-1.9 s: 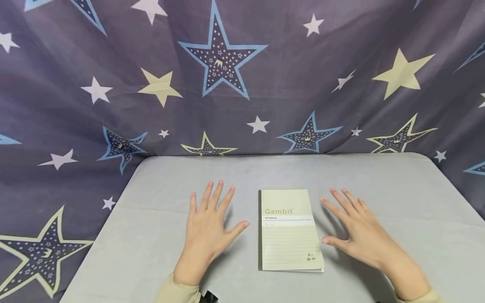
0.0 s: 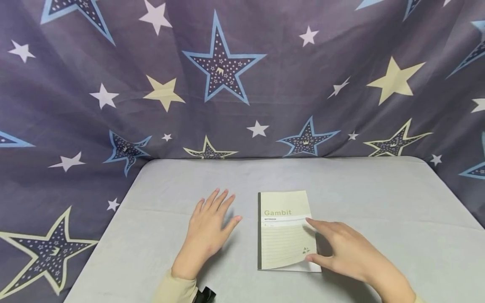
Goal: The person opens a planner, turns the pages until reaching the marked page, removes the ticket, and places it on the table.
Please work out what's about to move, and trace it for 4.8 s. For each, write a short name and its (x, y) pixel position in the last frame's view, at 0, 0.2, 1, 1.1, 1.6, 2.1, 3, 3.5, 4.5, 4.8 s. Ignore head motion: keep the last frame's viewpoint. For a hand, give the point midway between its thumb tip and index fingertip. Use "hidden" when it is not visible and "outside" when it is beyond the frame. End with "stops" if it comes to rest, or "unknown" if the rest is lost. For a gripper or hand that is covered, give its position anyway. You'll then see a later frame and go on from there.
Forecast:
pale green lined notebook: (288, 230) (288, 230) (284, 227) (280, 228) (263, 227) (259, 227) stops
left hand: (233, 205) (234, 207) (230, 216) (225, 212) (219, 217) (212, 231) (207, 241) (208, 242) (206, 242) (199, 234)
right hand: (301, 236) (300, 233) (253, 222) (245, 224) (243, 256) (279, 249) (302, 254) (299, 244) (250, 245) (246, 260)

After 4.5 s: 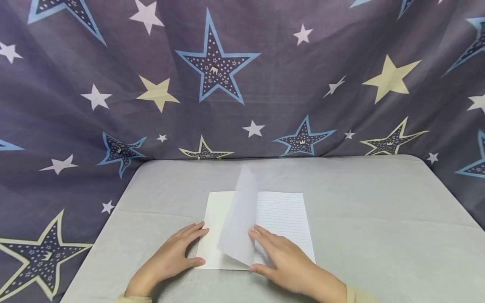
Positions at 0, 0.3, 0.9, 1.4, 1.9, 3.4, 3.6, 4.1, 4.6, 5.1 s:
left hand: (202, 244) (194, 236) (208, 236) (208, 244) (205, 246) (203, 247) (201, 246) (193, 230) (207, 242) unknown
right hand: (246, 247) (242, 262) (244, 265) (278, 255) (297, 254) (252, 246) (243, 254) (239, 268) (247, 267) (291, 254)

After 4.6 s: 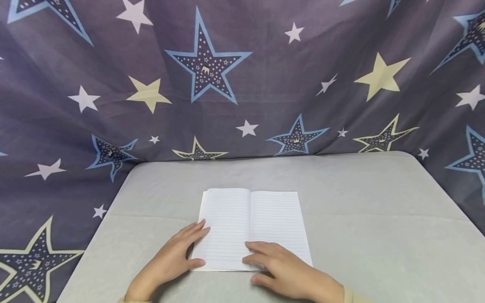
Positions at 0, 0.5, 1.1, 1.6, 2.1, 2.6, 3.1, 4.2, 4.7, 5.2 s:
right hand: (243, 268) (287, 253) (288, 249) (282, 225) (238, 249) (232, 268) (245, 263) (290, 250) (285, 229) (243, 256)

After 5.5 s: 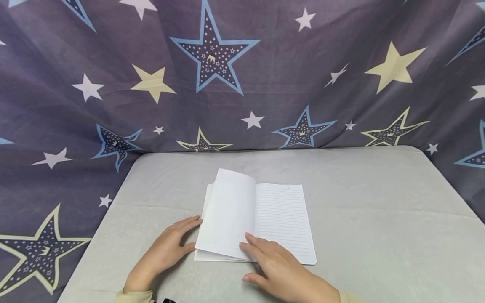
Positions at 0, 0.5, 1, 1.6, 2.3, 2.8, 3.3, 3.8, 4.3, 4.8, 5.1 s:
left hand: (197, 231) (205, 230) (209, 236) (208, 236) (209, 236) (209, 235) (208, 236) (197, 229) (209, 234) unknown
right hand: (237, 259) (236, 265) (252, 257) (296, 246) (295, 243) (289, 219) (248, 234) (234, 254) (240, 256) (282, 241) (298, 245)

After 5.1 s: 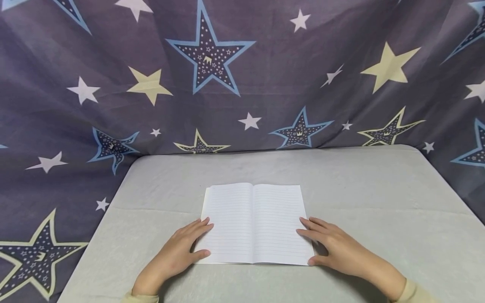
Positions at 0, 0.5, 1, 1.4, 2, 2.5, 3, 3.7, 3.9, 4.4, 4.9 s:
right hand: (297, 245) (296, 244) (284, 221) (247, 240) (239, 265) (250, 256) (283, 243) (295, 243) (292, 238) (274, 224) (241, 255)

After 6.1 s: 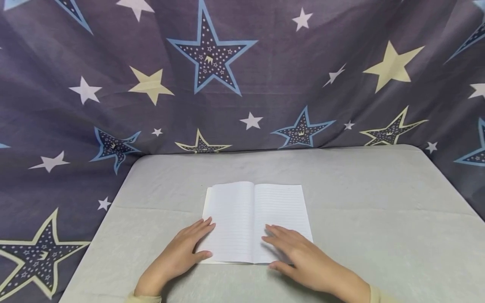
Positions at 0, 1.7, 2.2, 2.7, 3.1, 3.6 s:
right hand: (261, 251) (296, 242) (285, 222) (244, 248) (239, 264) (245, 259)

